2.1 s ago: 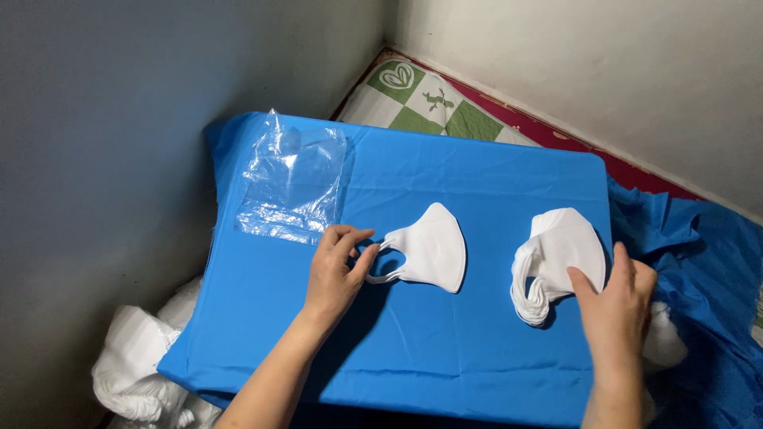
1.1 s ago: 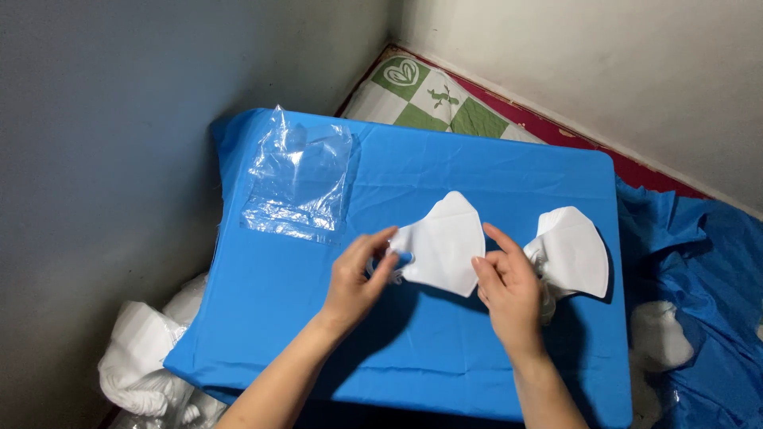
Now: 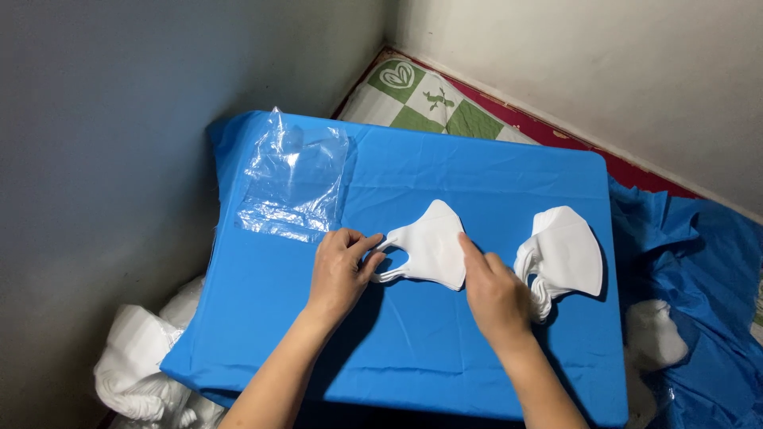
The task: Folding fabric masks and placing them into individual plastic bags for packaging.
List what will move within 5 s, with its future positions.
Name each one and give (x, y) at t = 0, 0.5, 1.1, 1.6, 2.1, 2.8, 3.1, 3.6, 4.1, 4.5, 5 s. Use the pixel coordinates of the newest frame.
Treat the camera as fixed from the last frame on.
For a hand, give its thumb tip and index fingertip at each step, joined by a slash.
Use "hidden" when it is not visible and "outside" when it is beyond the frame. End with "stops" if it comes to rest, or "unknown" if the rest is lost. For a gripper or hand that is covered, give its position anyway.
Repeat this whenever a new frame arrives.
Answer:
white fabric mask: (568, 250) (569, 250) (534, 269) (439, 245) (432, 245) (438, 246) (438, 246) (438, 246) hidden hidden hidden
white fabric mask: hidden hidden (569, 248) (569, 248) (569, 248) (569, 248) (572, 249) (529, 265) (442, 244) stops
left hand: (381, 253)/(379, 239) (380, 248)/(375, 228) (404, 277)/(398, 232) (376, 247)/(381, 227) (373, 250)/(383, 242) (381, 249)/(374, 227) (379, 247)/(373, 228) (401, 281)/(395, 227) (380, 252)/(387, 232) (378, 256)/(382, 241) (381, 254)/(380, 239)
right hand: (474, 259)/(462, 237) (572, 274)/(609, 252) (572, 290)/(579, 278) (475, 261)/(477, 231) (473, 259)/(449, 240) (577, 271)/(616, 242) (572, 276)/(608, 252) (556, 297)/(565, 276) (477, 260)/(481, 230) (470, 261)/(451, 237) (475, 264)/(455, 240)

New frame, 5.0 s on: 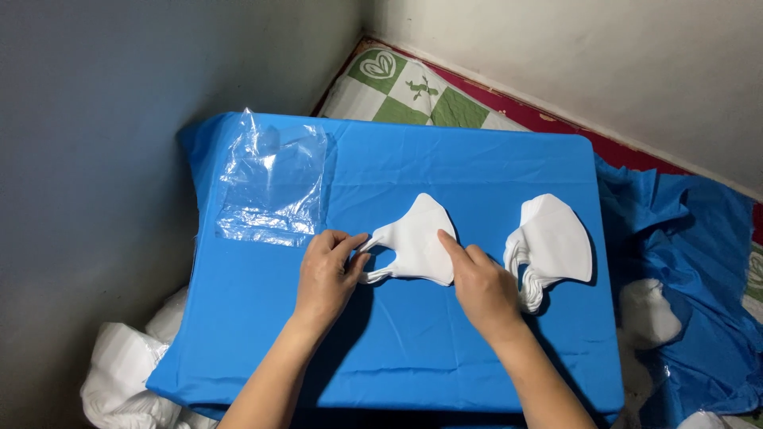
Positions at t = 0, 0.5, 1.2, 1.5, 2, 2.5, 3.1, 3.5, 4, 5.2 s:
white fabric mask: (557, 238) (557, 238) (498, 257) (429, 240) (422, 240) (422, 240) (424, 239) (424, 239) (424, 239) hidden
white fabric mask: hidden hidden (557, 238) (557, 238) (557, 238) (557, 238) (557, 238) (555, 236) (500, 258) (422, 240)
left hand: (366, 253)/(364, 239) (369, 254)/(360, 229) (389, 296)/(376, 225) (367, 253)/(364, 224) (363, 251)/(371, 238) (362, 250)/(369, 240) (363, 249)/(357, 226) (364, 251)/(361, 229) (386, 297)/(377, 226) (361, 255)/(369, 239)
right hand: (463, 258)/(441, 235) (570, 268)/(612, 237) (525, 289)/(537, 267) (466, 260)/(472, 226) (457, 254)/(440, 232) (462, 259)/(441, 235) (561, 267)/(601, 235) (559, 261)/(596, 238) (537, 284)/(549, 261) (456, 252)/(442, 234)

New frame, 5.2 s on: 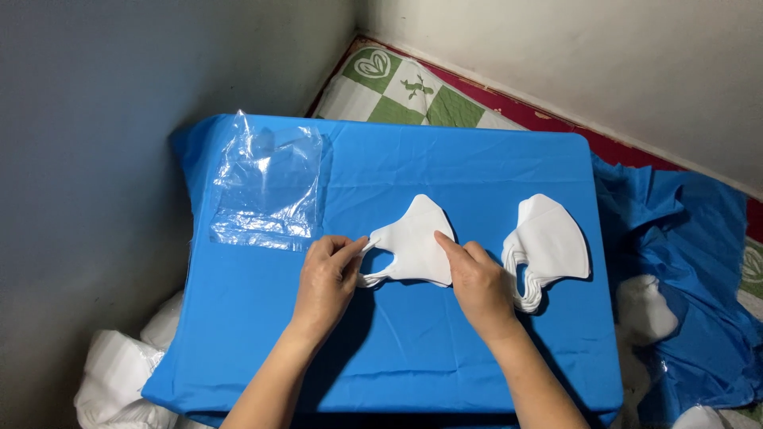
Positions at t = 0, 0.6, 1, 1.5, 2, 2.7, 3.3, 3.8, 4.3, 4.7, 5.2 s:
white fabric mask: (553, 238) (553, 238) (550, 240) (436, 251) (421, 241) (424, 245) (424, 245) (424, 245) hidden hidden hidden
white fabric mask: hidden hidden hidden (553, 239) (553, 239) (553, 239) (555, 234) (527, 250) (428, 247) (420, 243) (420, 244)
left hand: (358, 257)/(365, 241) (367, 257)/(358, 230) (363, 253)/(356, 227) (387, 276)/(367, 226) (361, 256)/(368, 237) (368, 254)/(357, 229) (361, 249)/(357, 232) (370, 293)/(359, 235) (364, 253)/(364, 229) (363, 258)/(368, 236) (362, 256)/(366, 238)
right hand: (454, 252)/(439, 234) (552, 264)/(599, 231) (581, 256)/(587, 248) (473, 275)/(485, 235) (452, 250)/(442, 228) (519, 250)/(525, 227) (551, 252)/(589, 229) (558, 261)/(567, 250) (467, 253)/(465, 242) (448, 249)/(440, 227) (456, 253)/(442, 234)

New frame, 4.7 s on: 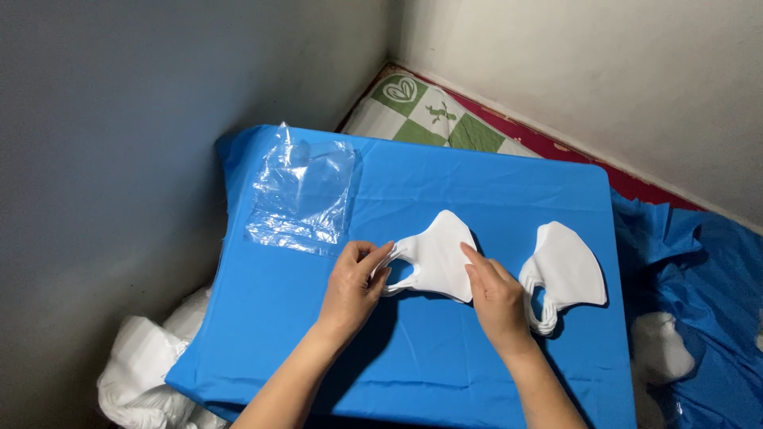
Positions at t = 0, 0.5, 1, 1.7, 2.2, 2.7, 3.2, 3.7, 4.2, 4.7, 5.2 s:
white fabric mask: (569, 265) (569, 265) (569, 265) (530, 282) (449, 255) stops
white fabric mask: hidden hidden hidden (573, 265) (573, 265) (573, 265) (573, 265) (569, 269) (528, 284) (568, 275) (552, 287)
left hand: (386, 267)/(392, 246) (384, 266)/(389, 248) (390, 266)/(386, 240) (401, 292)/(401, 244) (386, 265)/(391, 242) (383, 264)/(393, 252) (393, 265)/(385, 239) (392, 266)/(382, 237) (404, 286)/(402, 250) (405, 285)/(401, 254) (411, 305)/(410, 254)
right hand: (467, 264)/(461, 243) (475, 269)/(463, 250) (572, 285)/(617, 254) (570, 302)/(578, 285) (483, 267)/(487, 238) (477, 268)/(461, 250) (532, 279)/(537, 255) (575, 283)/(612, 265) (572, 295)/(577, 288) (605, 293)/(605, 265) (593, 313)/(598, 304)

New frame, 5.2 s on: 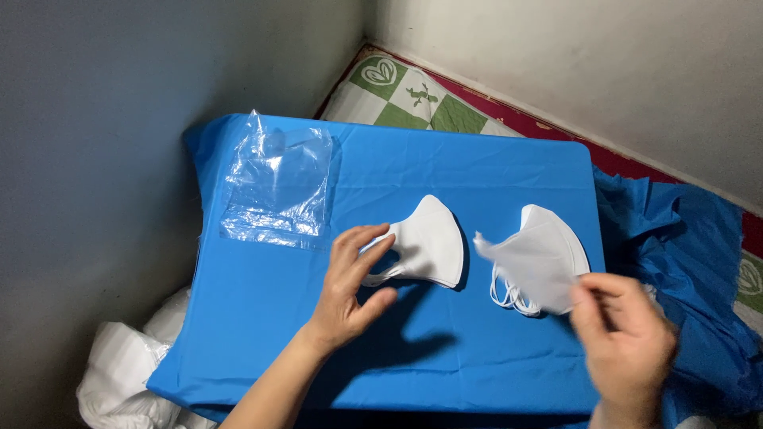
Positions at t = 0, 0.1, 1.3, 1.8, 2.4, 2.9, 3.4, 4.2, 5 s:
white fabric mask: (536, 266) (493, 277) (421, 238) (428, 239) (431, 245) (431, 245) (431, 245) hidden hidden
white fabric mask: hidden (548, 246) (548, 246) (548, 246) (548, 246) (548, 246) (549, 243) (448, 264) (428, 242)
left hand: (394, 293)/(392, 240) (393, 314)/(398, 237) (372, 250)/(379, 234) (373, 248)/(380, 236) (376, 248)/(374, 225) (379, 248)/(372, 225) (377, 247)/(369, 223) (402, 279)/(398, 235) (372, 253)/(377, 234)
right hand: (577, 289)/(582, 281) (536, 288)/(541, 274) (386, 274)/(383, 227) (378, 281)/(375, 228) (444, 256)/(461, 198) (566, 251)/(603, 234) (576, 256)/(592, 247) (486, 284)/(513, 235) (459, 264)/(457, 241)

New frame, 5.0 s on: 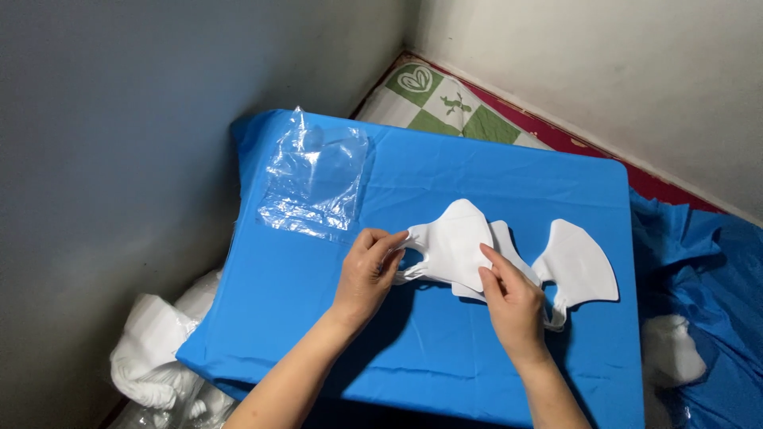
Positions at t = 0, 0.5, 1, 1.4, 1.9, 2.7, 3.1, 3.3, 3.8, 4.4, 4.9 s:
white fabric mask: (503, 256) (503, 256) (500, 261) (529, 256) (558, 263) (469, 252) (457, 243) stops
left hand: (398, 252)/(405, 233) (396, 249)/(405, 236) (395, 251)/(403, 233) (395, 251)/(402, 232) (411, 266)/(405, 223) (414, 268)/(408, 228) (398, 246)/(403, 226) (401, 251)/(402, 229) (402, 255)/(403, 238) (397, 250)/(402, 241) (403, 254)/(401, 238)
right hand: (483, 271)/(484, 247) (478, 275)/(480, 251) (466, 292)/(503, 246) (542, 276)/(546, 246) (590, 297)/(586, 275) (506, 272)/(513, 237) (487, 257)/(491, 233) (484, 260)/(484, 233) (485, 261)/(477, 238) (420, 256)/(433, 217) (451, 251)/(462, 217)

